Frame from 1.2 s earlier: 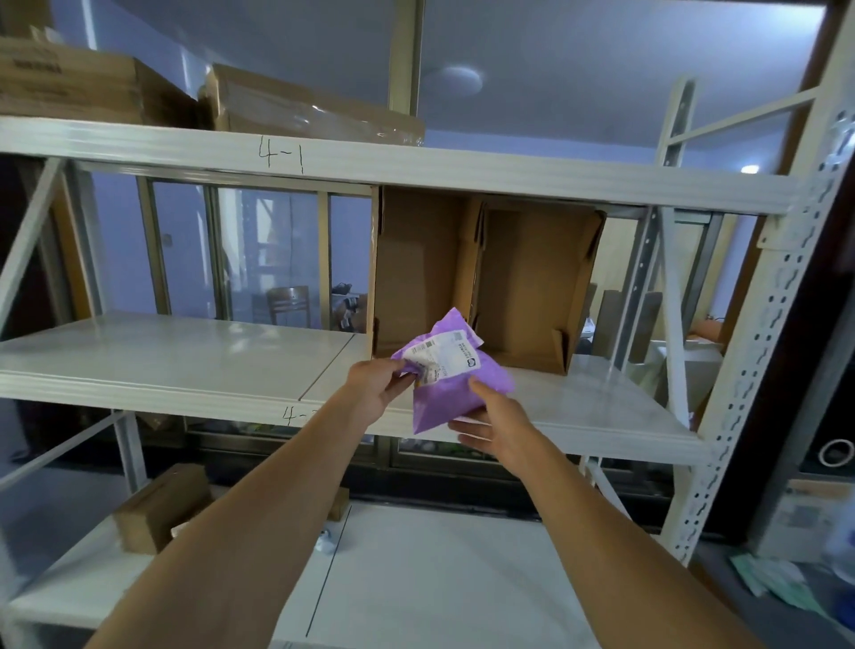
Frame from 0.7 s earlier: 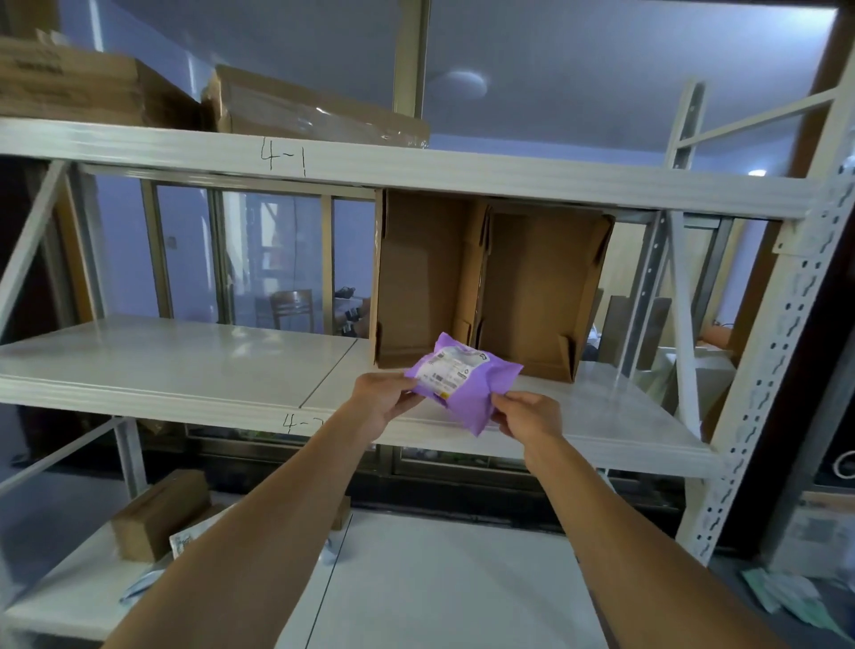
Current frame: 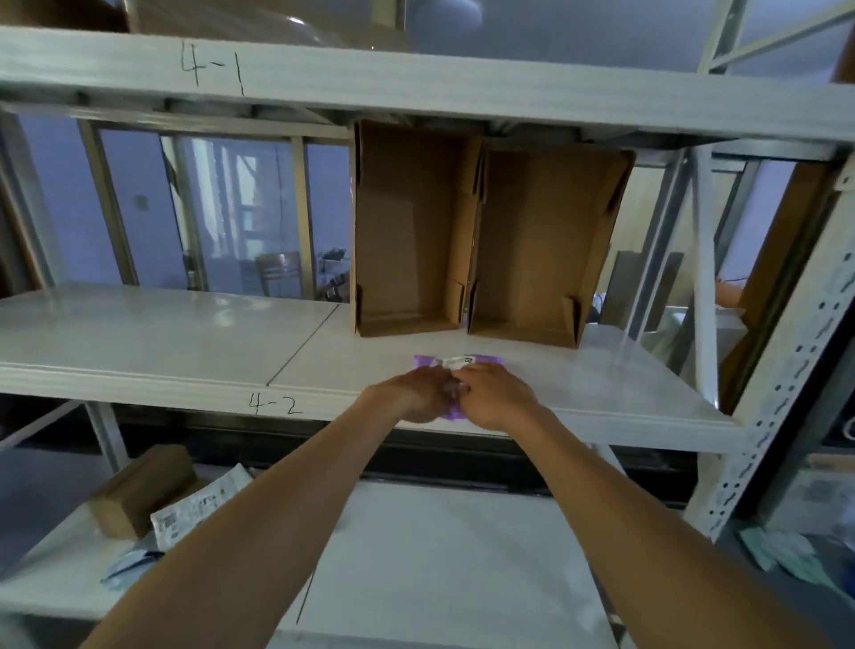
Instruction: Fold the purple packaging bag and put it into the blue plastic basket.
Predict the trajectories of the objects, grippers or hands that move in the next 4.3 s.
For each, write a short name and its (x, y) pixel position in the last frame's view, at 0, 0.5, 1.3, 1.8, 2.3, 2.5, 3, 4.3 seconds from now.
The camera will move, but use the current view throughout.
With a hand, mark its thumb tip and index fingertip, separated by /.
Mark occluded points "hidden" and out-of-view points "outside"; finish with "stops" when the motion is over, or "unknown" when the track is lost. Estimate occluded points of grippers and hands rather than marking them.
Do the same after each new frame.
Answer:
purple packaging bag: (458, 379) (451, 384) (457, 381) (449, 388) (449, 388) (447, 383) (448, 372) (426, 557)
left hand: (458, 391)/(457, 385) (440, 389)/(438, 367) (424, 369)/(433, 361) (437, 382)/(431, 359) (434, 380)/(413, 346) (427, 368)/(396, 329) (427, 343)/(421, 352) (403, 530)/(403, 535)
right hand: (455, 384)/(448, 377) (463, 380)/(465, 363) (428, 425)/(407, 403) (464, 368)/(471, 371) (471, 365)/(501, 358) (465, 357)/(511, 345) (462, 347)/(475, 347) (452, 519)/(454, 523)

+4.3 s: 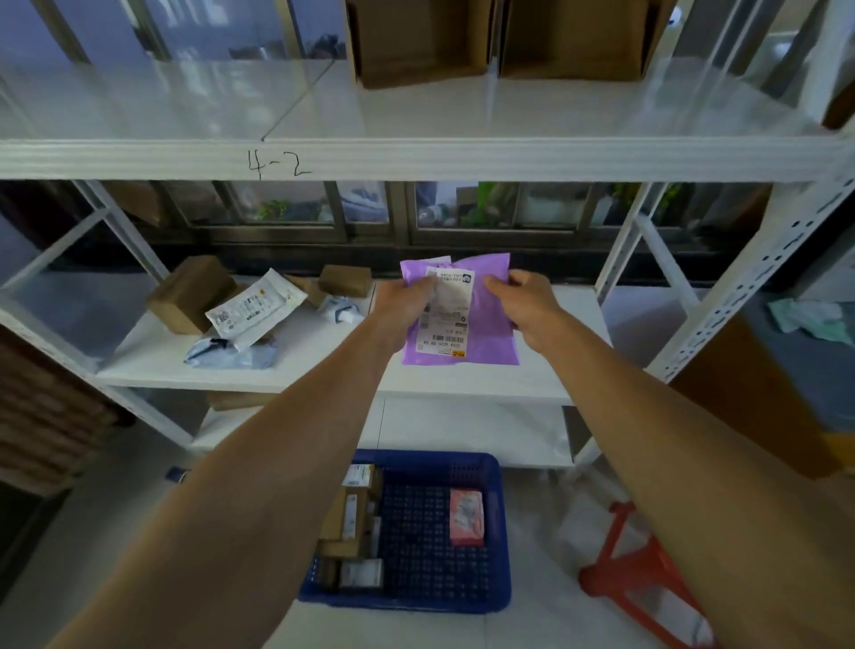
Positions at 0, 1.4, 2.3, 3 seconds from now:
purple packaging bag: (458, 310) (453, 489) (460, 507) (461, 511)
left hand: (434, 287)/(434, 292) (435, 475)/(441, 480) (444, 494)/(446, 496) (451, 501)/(444, 490)
right hand: (483, 276)/(485, 282) (470, 483)/(466, 479) (473, 501)/(488, 488) (459, 526)/(464, 505)

